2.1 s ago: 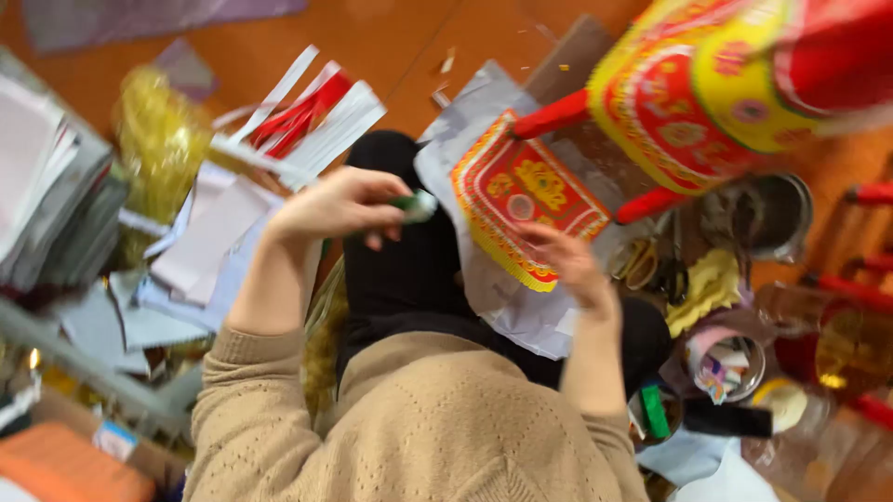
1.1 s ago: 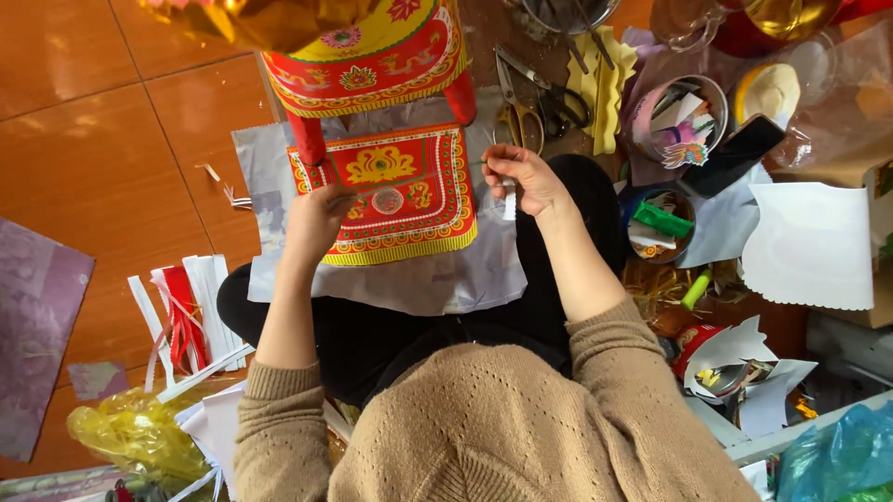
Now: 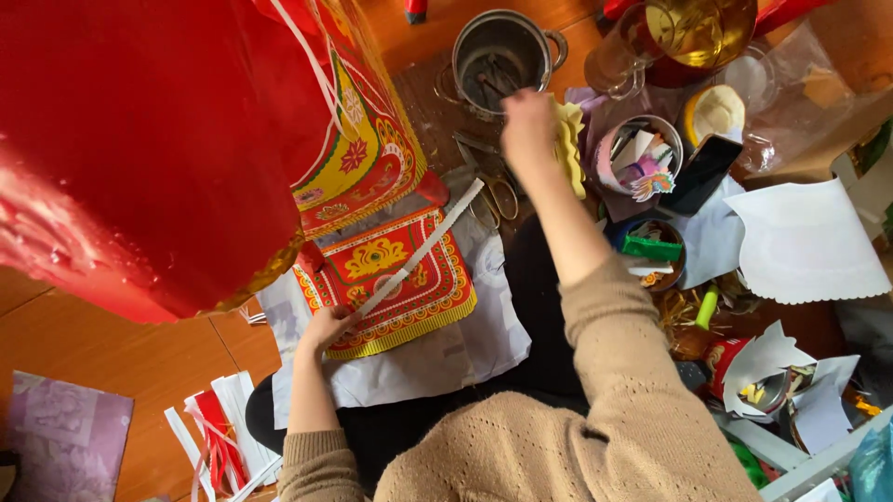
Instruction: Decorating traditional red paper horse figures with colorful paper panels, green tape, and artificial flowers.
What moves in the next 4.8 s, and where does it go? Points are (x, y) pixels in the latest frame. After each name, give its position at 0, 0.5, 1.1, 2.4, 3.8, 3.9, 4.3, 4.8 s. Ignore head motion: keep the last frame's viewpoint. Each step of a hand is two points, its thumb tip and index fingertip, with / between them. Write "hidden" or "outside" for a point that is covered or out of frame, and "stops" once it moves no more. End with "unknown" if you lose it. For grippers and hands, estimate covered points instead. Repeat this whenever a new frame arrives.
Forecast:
green paper strip with white back: (407, 271) (404, 268) (403, 271) (411, 265) (382, 301) (379, 298) (376, 299) (398, 288)
thin dark glue stick: (502, 86) (513, 93) (497, 200) (423, 319) (491, 245) (486, 270) (489, 262) (518, 102)
left hand: (359, 314)/(354, 328) (348, 324)/(333, 327) (332, 336)/(326, 335) (326, 342)/(325, 341) (280, 366)/(279, 364) (281, 366)/(280, 365) (279, 370)/(279, 368) (306, 353)/(306, 347)
right hand: (510, 103)/(502, 115) (546, 105)/(536, 100) (519, 242)/(509, 231) (456, 335)/(441, 324) (519, 277)/(514, 263) (507, 292)/(505, 278) (518, 288)/(510, 271) (552, 138)/(537, 131)

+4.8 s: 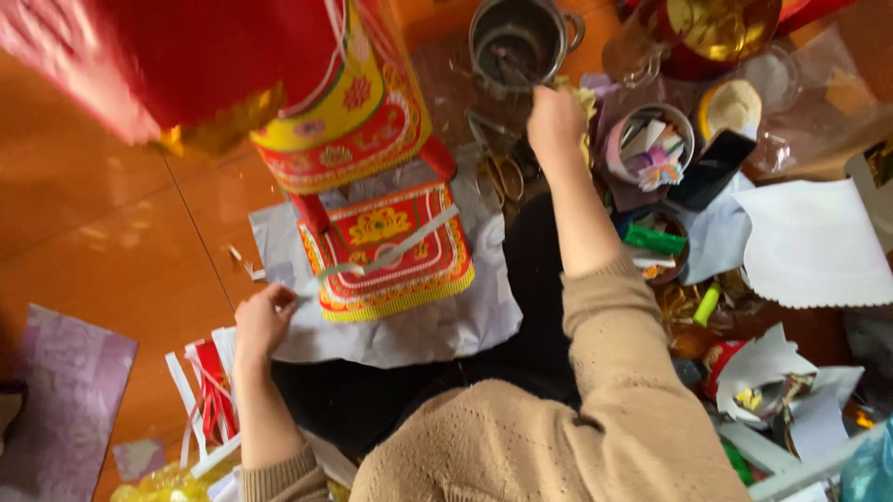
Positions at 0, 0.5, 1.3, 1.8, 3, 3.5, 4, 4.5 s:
green paper strip with white back: (391, 254) (398, 246) (374, 260) (381, 255) (171, 229) (218, 90) (245, 65) (283, 44)
thin dark glue stick: (519, 72) (530, 77) (431, 268) (534, 85) stops
left hand: (295, 305)/(296, 300) (360, 282)/(358, 275) (349, 257)/(348, 252) (347, 248)/(347, 241) outside outside outside (2, 111)/(19, 132)
right hand: (551, 113)/(537, 105) (530, 132)/(522, 121) (467, 305)/(450, 297) (505, 289)/(490, 274) (540, 175)/(547, 164) outside outside outside

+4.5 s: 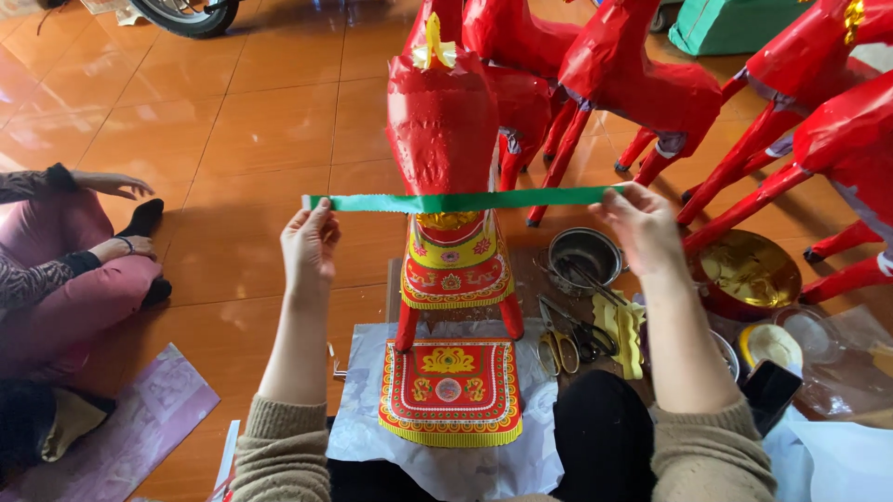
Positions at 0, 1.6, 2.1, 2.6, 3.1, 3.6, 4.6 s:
green paper strip with white back: (458, 202) (438, 202) (437, 198) (437, 184) stops
left hand: (327, 199)/(324, 209) (396, 169)/(400, 162) (390, 178)/(420, 179) (279, 288)/(268, 309) (277, 436)/(274, 439) outside outside
right hand: (607, 191)/(608, 194) (488, 167)/(485, 152) (482, 187)/(467, 170) (534, 288)/(528, 275) (560, 369)/(563, 368) stops

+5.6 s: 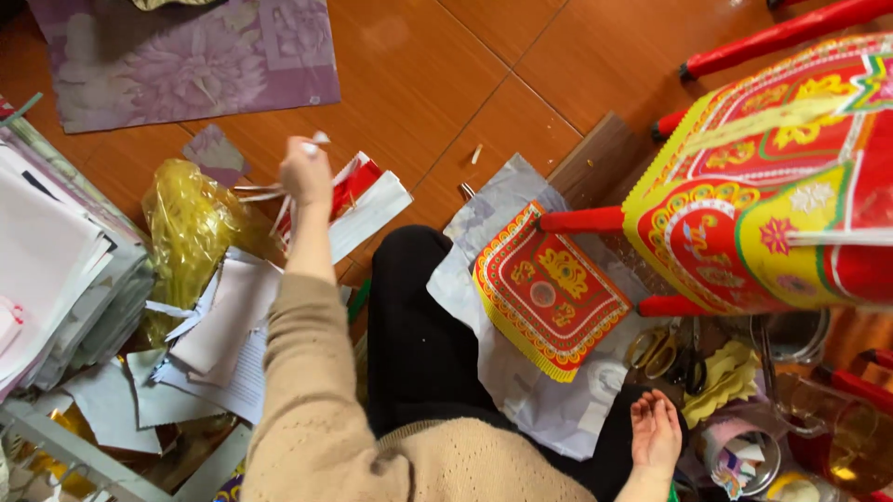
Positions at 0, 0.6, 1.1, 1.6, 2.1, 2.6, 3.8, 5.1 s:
white fringed paper tassel: (310, 146) (419, 157) (602, 342) (702, 359) (717, 295) (750, 321) (634, 339) (858, 308)
white fringed paper tassel: (310, 146) (428, 186) (578, 356) (569, 296) (557, 297) (592, 330) (601, 335) outside
left hand: (313, 151)/(307, 146) (448, 225)/(444, 221) (686, 416)/(698, 398) (632, 311)/(627, 316) (618, 303)/(617, 302) (667, 358)/(670, 351) (714, 389)/(724, 356) outside
right hand: (660, 399)/(656, 390) (622, 368)/(623, 359) (703, 416)/(712, 408) (794, 352)/(800, 336) (761, 291)/(752, 285) (812, 343)/(820, 331) (758, 434)/(768, 422) outside

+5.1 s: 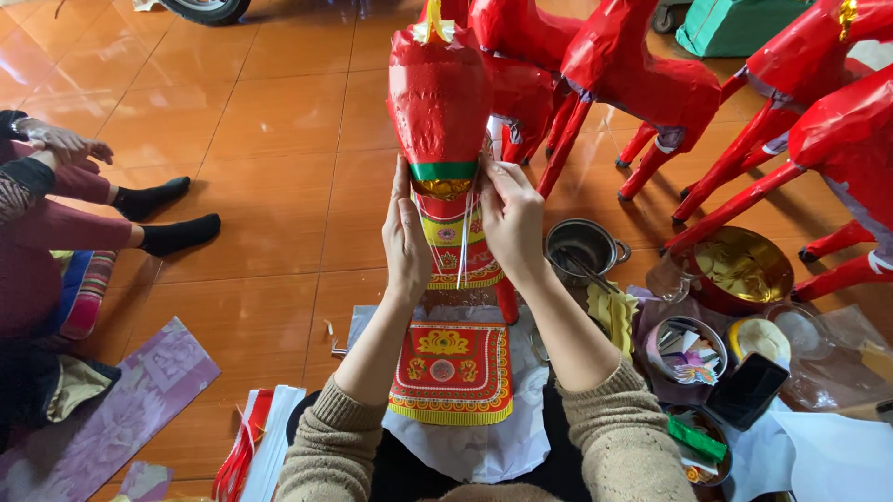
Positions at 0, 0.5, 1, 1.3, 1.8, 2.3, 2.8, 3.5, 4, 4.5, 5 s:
white fringed paper tassel: (466, 230) (472, 226) (475, 214) (474, 227) (476, 233) (457, 274) stops
white fringed paper tassel: (414, 209) (424, 225) (414, 283) stops
small round paper cutout: hidden hidden hidden hidden hidden hidden hidden hidden hidden (692, 456) (698, 479)
left hand: (402, 197)/(401, 157) (397, 203)/(405, 154) (383, 208)/(392, 163) (393, 207)/(404, 162) (402, 212)/(407, 169) (410, 280)/(396, 283) (449, 375)/(452, 372) (455, 376)/(459, 373) (454, 378)/(457, 377) (467, 385)/(474, 380) (499, 391)/(506, 384)
right hand: (487, 176)/(479, 155) (475, 163)/(476, 150) (496, 178)/(487, 163) (497, 186)/(479, 162) (493, 192)/(484, 172) (567, 321)/(567, 307) (722, 460)/(721, 454) (688, 472)/(700, 474) (683, 469)/(696, 478) (700, 458)/(699, 458) (706, 482)/(704, 471)

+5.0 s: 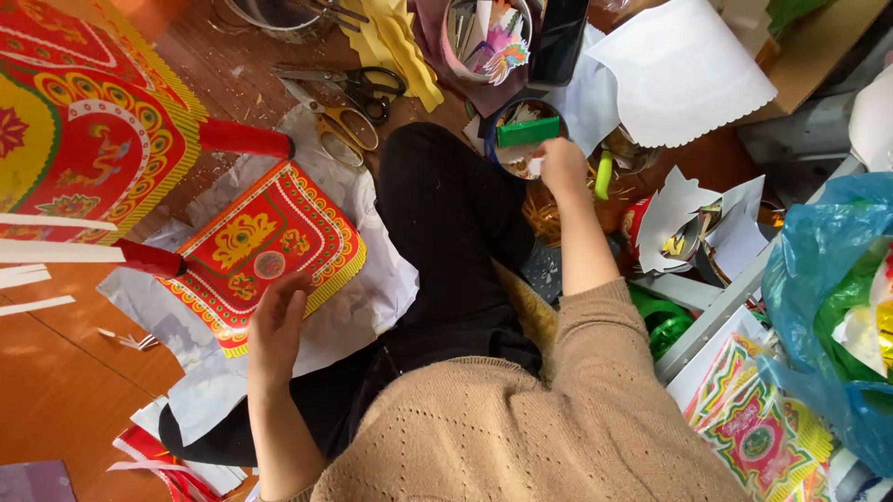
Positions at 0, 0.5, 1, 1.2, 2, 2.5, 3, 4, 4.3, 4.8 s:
small round paper cutout: (536, 166) (460, 176) (298, 251) (293, 255) (279, 275) (271, 280) (244, 280) (171, 269) (120, 321) (116, 324)
small round paper cutout: hidden hidden hidden hidden hidden (331, 49) (252, 1) (146, 282) (122, 316) (120, 319)
left hand: (302, 294)/(305, 276) (327, 284)/(322, 261) (286, 261)/(287, 254) (280, 259)/(282, 250) (283, 271)/(275, 263) (268, 283)/(262, 278) (241, 283)/(241, 278) (171, 283)/(153, 262) (144, 317)/(133, 291) (138, 319)/(130, 297)
right hand: (542, 164)/(538, 154) (469, 177)/(466, 153) (306, 244)/(298, 239) (301, 251)/(292, 234) (535, 157)/(533, 155) (337, 45)/(332, 38) (250, 12)/(244, 8) (166, 271)/(136, 280) (149, 346)/(107, 354) (146, 334)/(98, 364)

